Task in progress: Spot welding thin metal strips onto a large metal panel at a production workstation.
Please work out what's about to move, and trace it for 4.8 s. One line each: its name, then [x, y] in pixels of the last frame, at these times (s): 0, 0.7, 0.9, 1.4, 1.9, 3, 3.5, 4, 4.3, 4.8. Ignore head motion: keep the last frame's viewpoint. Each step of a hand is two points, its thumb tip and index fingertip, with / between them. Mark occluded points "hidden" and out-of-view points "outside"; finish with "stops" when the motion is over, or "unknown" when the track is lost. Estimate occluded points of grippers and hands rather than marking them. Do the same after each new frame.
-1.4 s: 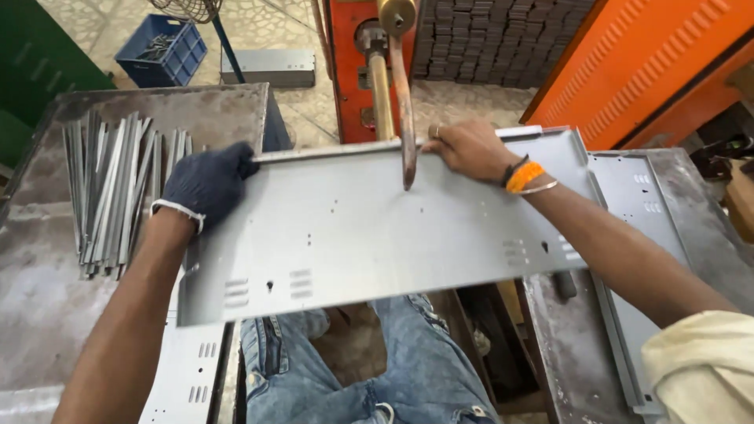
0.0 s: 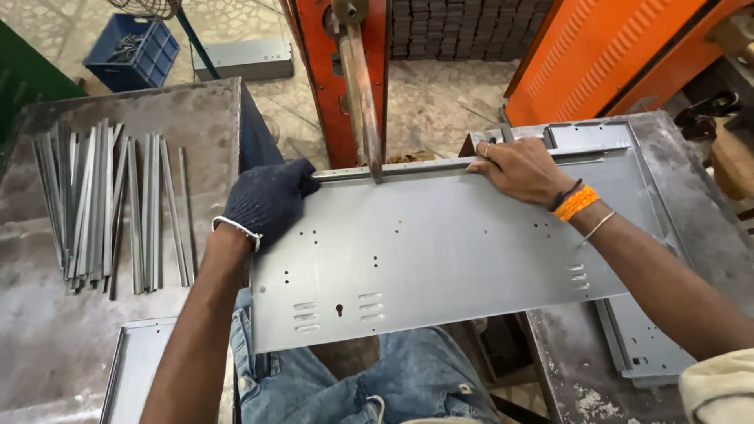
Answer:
large grey metal panel with vents: [454, 245] [505, 237] [525, 240] [511, 233] [442, 244] [308, 273] [265, 278] [234, 303] [245, 281] [362, 252]
thin metal strip: [454, 165] [499, 161] [515, 163] [496, 156] [442, 164] [294, 190] [262, 195] [228, 222] [234, 196] [351, 183]
left hand: [301, 187]/[307, 176] [327, 143]/[340, 153] [342, 153]/[356, 151] [309, 137]/[341, 149] [299, 182]/[280, 191] [348, 186]/[335, 184] [317, 190]/[290, 195] [283, 211]/[256, 220] [293, 191]/[266, 200] [367, 195]/[339, 193]
right hand: [472, 167]/[485, 156] [511, 162]/[530, 159] [525, 164]/[550, 164] [511, 156]/[543, 160] [460, 168]/[470, 148] [403, 174]/[420, 175] [419, 172]/[419, 163] [429, 179]/[422, 175] [430, 159]/[417, 156] [536, 152]/[513, 144]

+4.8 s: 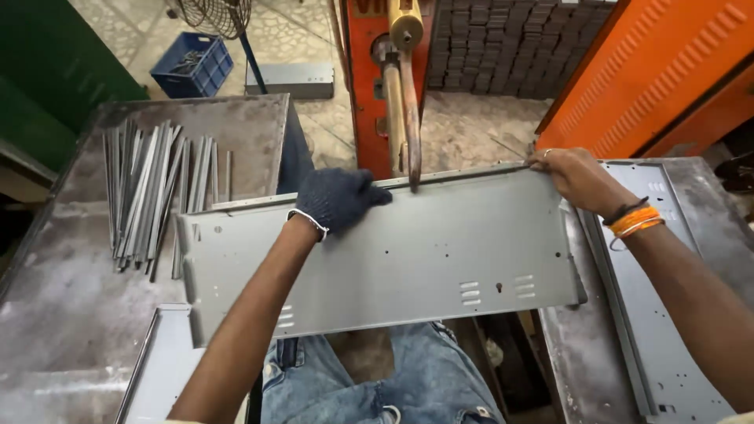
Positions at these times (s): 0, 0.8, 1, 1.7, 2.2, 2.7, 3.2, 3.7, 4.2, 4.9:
large grey metal panel with vents: [379, 253] [361, 253] [358, 257] [343, 329] [351, 347] [345, 354] [352, 347] [357, 345] [373, 340] [336, 339]
thin metal strip: [375, 186] [359, 180] [355, 183] [355, 262] [364, 278] [350, 282] [351, 284] [350, 284] [410, 269] [446, 221]
left hand: [390, 198]/[362, 195] [315, 195]/[285, 201] [318, 209]/[278, 207] [323, 274]/[296, 276] [307, 307]/[302, 289] [285, 321]/[296, 295] [207, 337]/[215, 315] [194, 348]/[204, 353] [212, 329]/[220, 336] [167, 376]/[179, 384]
right hand: [558, 168]/[535, 159] [490, 178]/[488, 143] [473, 189]/[469, 157] [455, 276]/[452, 247] [404, 289]/[412, 260] [367, 300]/[362, 274] [368, 307]/[373, 280] [366, 308]/[363, 276] [413, 275]/[418, 263] [459, 254]/[470, 263]

